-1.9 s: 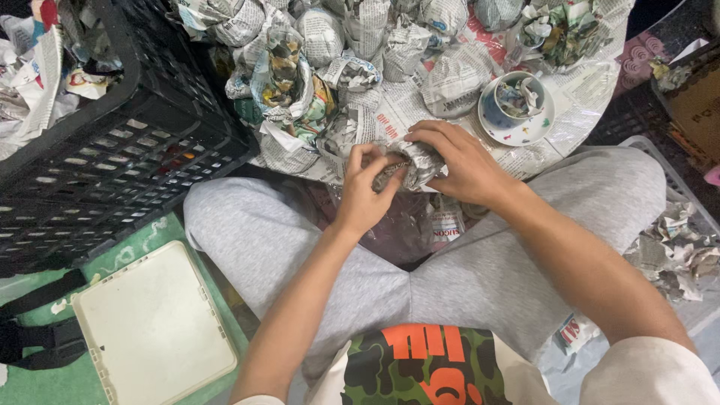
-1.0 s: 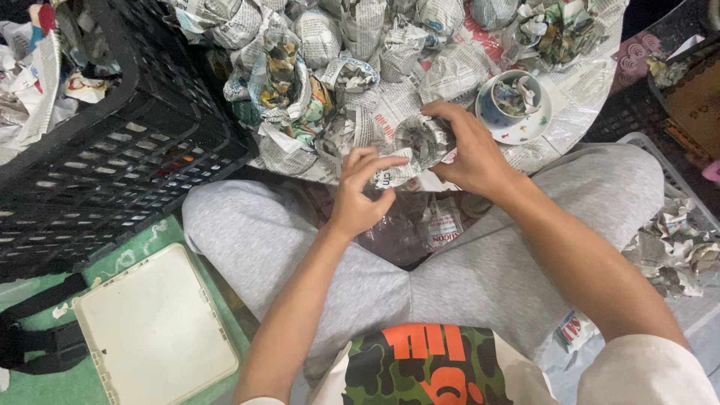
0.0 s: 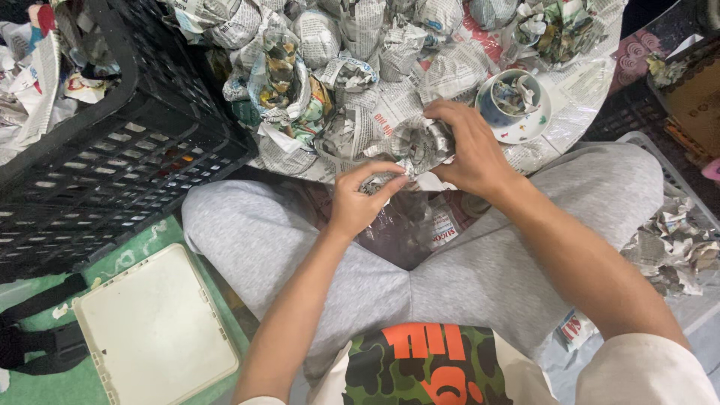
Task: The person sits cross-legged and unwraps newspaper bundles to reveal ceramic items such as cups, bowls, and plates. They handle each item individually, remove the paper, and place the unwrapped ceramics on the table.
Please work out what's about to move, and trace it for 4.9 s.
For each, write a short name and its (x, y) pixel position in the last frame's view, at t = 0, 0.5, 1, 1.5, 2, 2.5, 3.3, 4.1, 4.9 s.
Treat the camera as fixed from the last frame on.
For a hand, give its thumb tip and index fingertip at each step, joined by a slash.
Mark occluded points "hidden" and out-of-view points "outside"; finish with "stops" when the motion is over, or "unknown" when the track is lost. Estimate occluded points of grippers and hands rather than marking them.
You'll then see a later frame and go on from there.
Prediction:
crumpled newspaper sheet with red and blue print: (416, 149) (410, 160) (403, 189) (400, 196) (400, 184) (392, 181) (394, 127) (366, 100) (392, 113)
left hand: (403, 180)/(400, 170) (389, 170)/(385, 158) (399, 195)/(397, 184) (389, 203)/(389, 191) (381, 173)/(382, 170) (343, 142)/(351, 139) (371, 88)/(376, 85) (360, 87)/(379, 96) (398, 123)/(387, 113)
right hand: (432, 164)/(431, 112) (429, 170)/(422, 120) (426, 200)/(399, 151) (426, 209)/(396, 162) (422, 202)/(400, 147) (427, 201)/(399, 146) (420, 154)/(398, 103) (409, 127)/(385, 54) (427, 107)/(423, 107)

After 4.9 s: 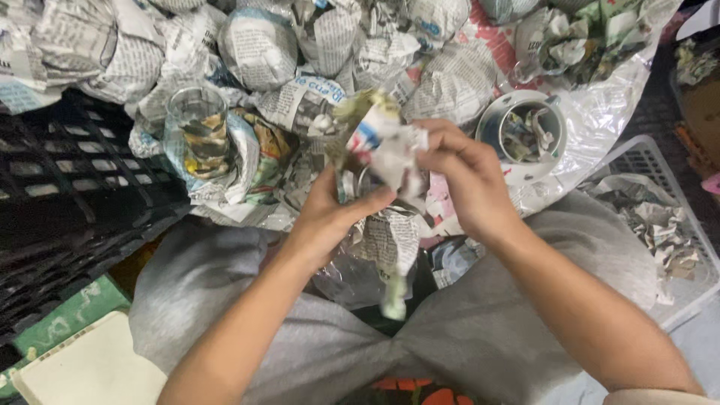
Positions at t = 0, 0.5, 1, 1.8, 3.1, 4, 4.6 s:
small white cup with blue band: (369, 183) (379, 190) (382, 172) (364, 158) hidden (417, 149) (395, 165)
crumpled newspaper sheet with red and blue print: (382, 169) (400, 133) (393, 124) (367, 129) (393, 180) (378, 334) (376, 274)
left hand: (391, 194)/(375, 160) (388, 206)/(383, 157) (372, 169)/(374, 153) (347, 155)/(348, 137) (359, 172)/(364, 160) (300, 286)/(352, 287) (336, 231)/(364, 203)
right hand: (428, 163)/(423, 163) (458, 111)/(426, 106) (411, 206)/(388, 181) (472, 155)/(461, 147) (399, 233)/(410, 174) (414, 178)/(430, 106) (426, 184)/(441, 103)

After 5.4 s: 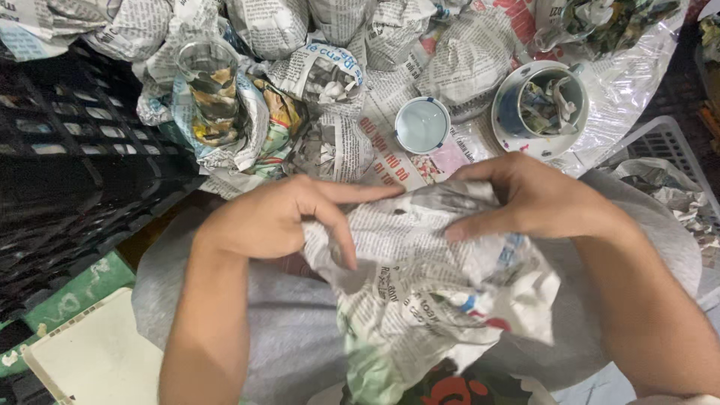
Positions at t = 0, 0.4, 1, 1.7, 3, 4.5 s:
crumpled newspaper sheet with red and blue print: (428, 270) (428, 273) (433, 191) (393, 169) (451, 254) (451, 248)
left hand: (295, 249)/(346, 264) (385, 294)/(420, 276) (387, 210)/(407, 192) (376, 174)/(382, 157) (407, 248)/(405, 182) (409, 276)/(434, 262)
right hand: (455, 239)/(441, 206) (443, 236)/(421, 196) (490, 162)/(494, 131) (412, 244)/(414, 210) (447, 239)/(427, 202) (471, 226)/(465, 211)

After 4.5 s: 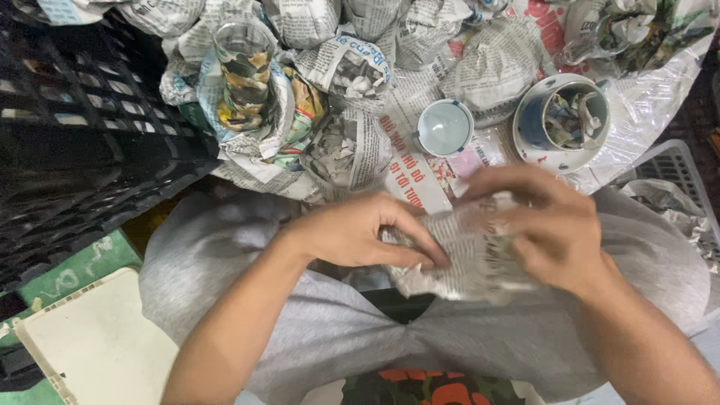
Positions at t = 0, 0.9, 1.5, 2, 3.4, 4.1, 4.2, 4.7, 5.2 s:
small white cup with blue band: (444, 127) (444, 127) (444, 127) (444, 127) (450, 127) (685, 127) (675, 115) (676, 72) (680, 38)
crumpled newspaper sheet with red and blue print: (467, 250) (438, 204) (471, 163) (437, 167) (449, 125) outside (693, 118) (698, 65) (687, 31)
left hand: (422, 275)/(447, 263) (427, 200)/(427, 208) (434, 177)/(429, 142) (426, 162)/(431, 144) (430, 184)/(400, 119) (465, 214)/(473, 180) (462, 215)/(471, 183) (454, 220)/(461, 189) (455, 220)/(459, 190)
right hand: (489, 228)/(486, 213) (447, 247)/(423, 204) (471, 174)/(475, 154) (449, 203)/(453, 155) (427, 164)/(440, 118) (668, 145)/(712, 116) (651, 137)/(695, 112) (654, 90)/outside (640, 63)/(694, 23)

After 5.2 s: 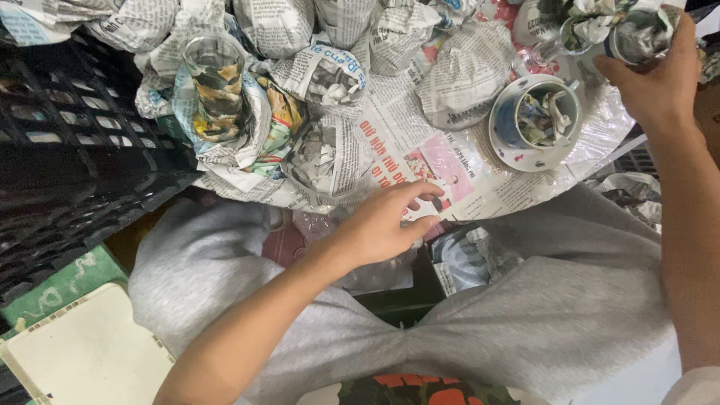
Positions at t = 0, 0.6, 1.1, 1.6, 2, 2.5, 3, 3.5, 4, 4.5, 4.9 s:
small white cup with blue band: (636, 40) (627, 23) (657, 11) outside stops
crumpled newspaper sheet with red and blue print: (645, 33) (641, 11) outside outside stops
blue mug stuffed with paper: (539, 116) (539, 116) (539, 116) (539, 116) (539, 116) (539, 116) (544, 106) (640, 81) (649, 73) (655, 73) (655, 73)
white saucer with colorful pattern: (536, 126) (536, 126) (536, 126) (536, 126) (536, 126) (536, 126) (536, 126) (536, 126) (536, 126) (534, 116) (543, 98)
clear stemmed glass stuffed with paper: (574, 35) (574, 35) (574, 35) (574, 35) (620, 36) (637, 21) (681, 13) stops
left hand: (436, 223)/(439, 194) (450, 207)/(454, 181) (444, 209)/(447, 182) (438, 212)/(443, 182) (435, 216)/(441, 186) (430, 216)/(434, 185) (429, 206)/(437, 177) (430, 213)/(442, 180) (427, 219)/(442, 187) (421, 211)/(437, 184) (414, 211)/(434, 184)
right hand: (606, 65)/(650, 25) (583, 51)/(624, 8) (620, 45)/outside (563, 76)/(600, 41) (609, 57)/(625, 41) (636, 42)/(652, 24) (502, 148)/(575, 69) (592, 113)/(666, 73) (589, 104)/(672, 62) (562, 134)/(552, 155) (563, 126)/(550, 138)

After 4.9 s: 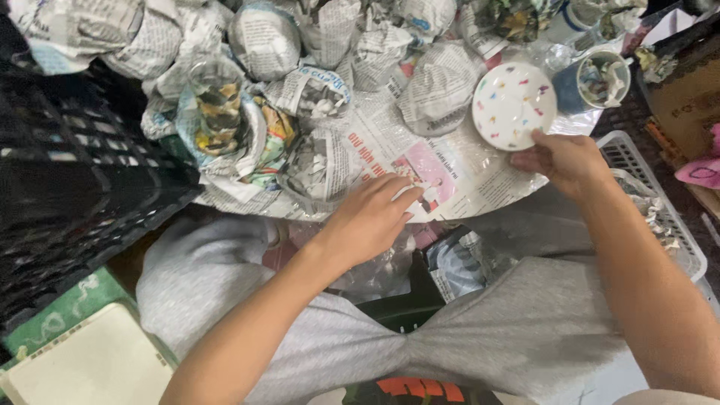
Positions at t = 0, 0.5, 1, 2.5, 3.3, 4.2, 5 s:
white saucer with colorful pattern: (514, 107) (515, 90) stops
greenish newspaper-wrapped bundle: (518, 19) (518, 19) (548, 10) (398, 142) (409, 160) stops
left hand: (401, 218)/(418, 191) (399, 216)/(416, 187) (400, 208)/(412, 174) (372, 129)/(372, 116) (369, 126)/(403, 125) (374, 132)/(414, 143) (365, 130)/(408, 137)
right hand: (537, 131)/(527, 143) (510, 68)/(538, 32) (532, 36)/(554, 9) (447, 159)/(450, 147) (410, 183)/(412, 163) (423, 182)/(418, 162) (455, 160)/(452, 147)

